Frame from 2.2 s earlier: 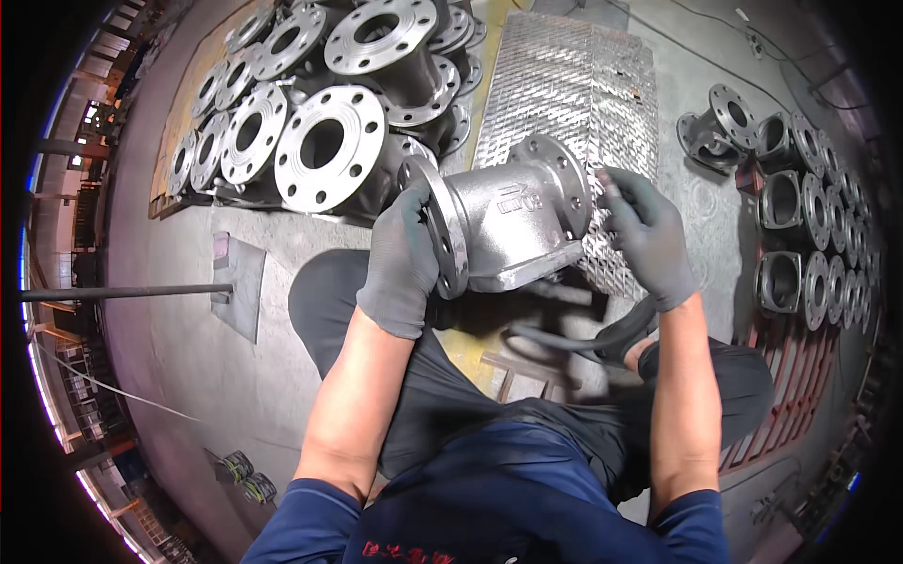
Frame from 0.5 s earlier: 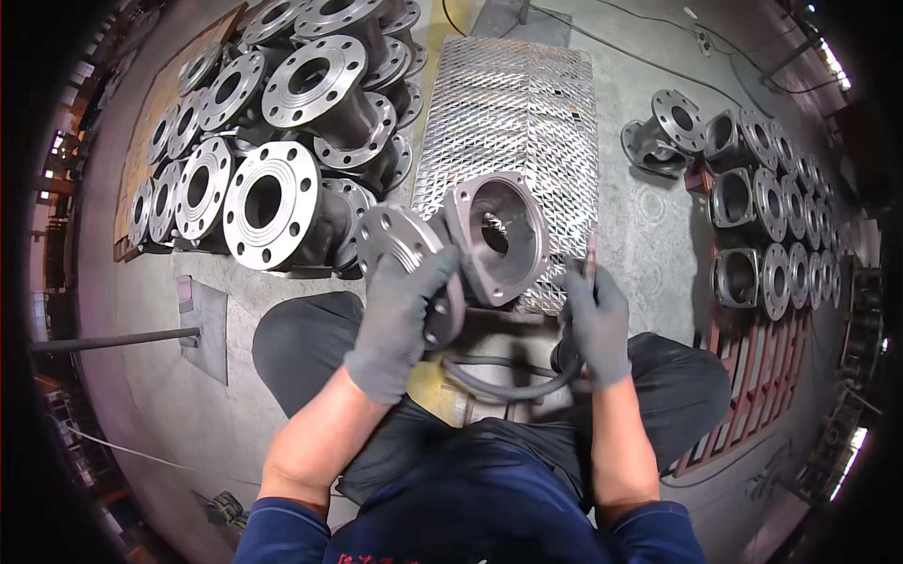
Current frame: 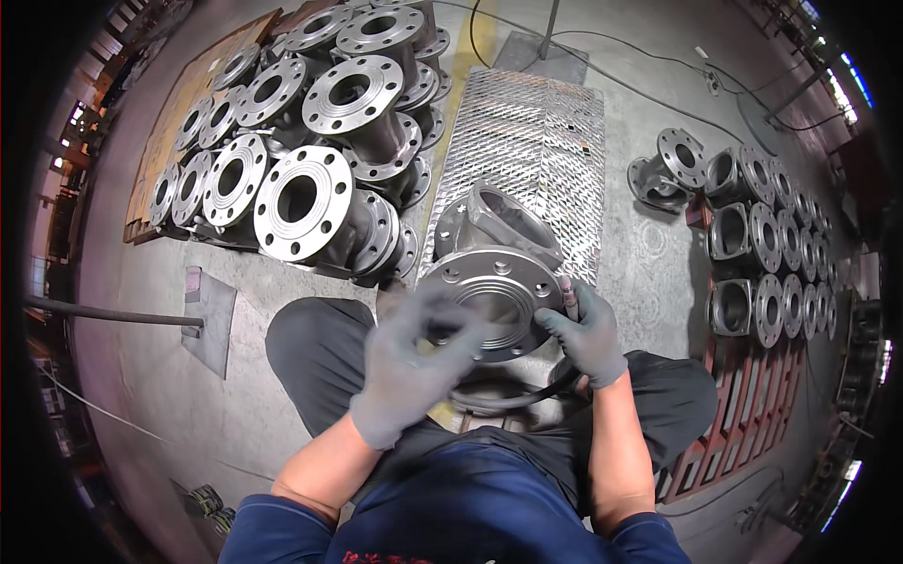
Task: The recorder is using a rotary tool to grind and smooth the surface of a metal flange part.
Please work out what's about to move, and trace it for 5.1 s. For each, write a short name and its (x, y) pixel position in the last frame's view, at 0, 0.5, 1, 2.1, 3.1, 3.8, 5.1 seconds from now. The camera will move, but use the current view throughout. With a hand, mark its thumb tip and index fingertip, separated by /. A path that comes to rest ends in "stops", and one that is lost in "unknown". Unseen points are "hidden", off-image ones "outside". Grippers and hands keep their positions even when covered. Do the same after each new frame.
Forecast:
flanged metal valve body: (490, 275) (505, 273) (544, 279) (504, 285) (498, 276) (498, 279) (488, 282)
rotary grinder with pink tip and hose: (571, 307) (591, 300) (633, 295) (619, 259) (550, 254) (529, 258) (586, 287)
left hand: (479, 320)/(450, 278) (529, 338)/(504, 331) (470, 246)/(462, 245) (436, 278)/(442, 288) (449, 267)/(455, 284) (439, 278)/(446, 289) (475, 332)/(458, 282)
right hand: (538, 314)/(552, 286) (567, 292)/(580, 286) (620, 276)/(596, 282) (607, 272)/(611, 239) (555, 268)/(560, 263) (523, 259)/(534, 257) (576, 272)/(570, 262)

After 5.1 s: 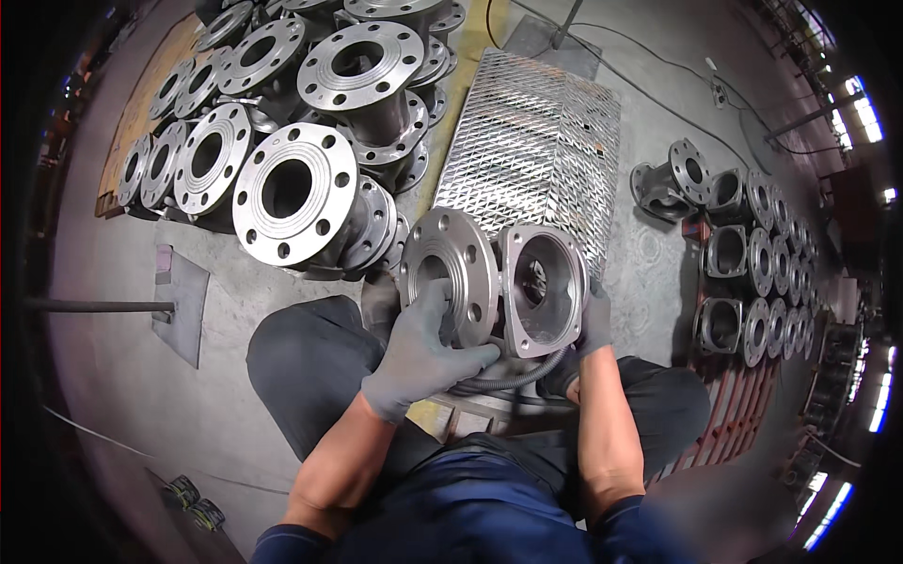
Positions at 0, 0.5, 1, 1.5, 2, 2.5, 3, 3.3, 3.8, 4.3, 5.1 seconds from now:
flanged metal valve body: (494, 286) (497, 305) (503, 312) (506, 316) (507, 316) (507, 317) (505, 318) (506, 317) (506, 313) (503, 319) (504, 323)
rotary grinder with pink tip and hose: (588, 293) (583, 341) (549, 373) (551, 370) (557, 388) (556, 389) (553, 384) (544, 384) (542, 384) (578, 349) (575, 363)
left hand: (490, 350)/(471, 293) (503, 369)/(459, 331) (524, 383)/(486, 342) (528, 387)/(485, 344) (526, 392)/(485, 347) (525, 394)/(485, 350) (517, 394)/(486, 349) (517, 395)/(483, 350) (512, 393)/(477, 350) (517, 390)/(484, 345) (525, 395)/(492, 353)
right hand: (580, 277)/(573, 265) (591, 365)/(593, 311) (560, 408)/(550, 349) (564, 409)/(554, 344) (563, 424)/(563, 363) (565, 421)/(564, 363) (564, 416)/(558, 357) (549, 416)/(550, 358) (535, 426)/(547, 363) (594, 389)/(573, 329) (600, 404)/(579, 350)

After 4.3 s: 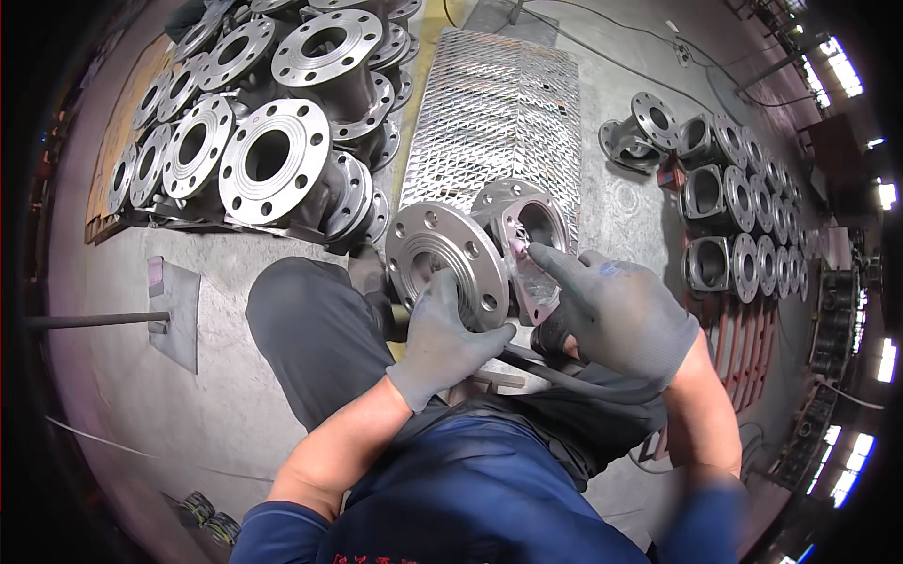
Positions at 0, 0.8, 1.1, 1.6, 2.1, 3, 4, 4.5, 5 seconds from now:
flanged metal valve body: (478, 259) (480, 264) (479, 264) (479, 262) (477, 257) (462, 230) (470, 225) (481, 240) (476, 233)
rotary grinder with pink tip and hose: (550, 265) (550, 279) (549, 286) (551, 287) (564, 248) (483, 207) (578, 215) (559, 229) (576, 216)
left hand: (502, 330)/(464, 288) (511, 334)/(472, 294) (511, 335)/(472, 299) (508, 335)/(470, 296) (498, 331)/(457, 277) (433, 297)/(412, 221) (454, 286)/(427, 242) (474, 285)/(439, 222) (464, 298)/(431, 228)
right hand: (576, 306)/(541, 245) (583, 318)/(552, 266) (574, 336)/(554, 272) (585, 319)/(552, 267) (584, 279)/(562, 229) (513, 223)/(485, 194) (577, 229)/(570, 211) (558, 236)/(560, 221) (575, 226)/(576, 207)

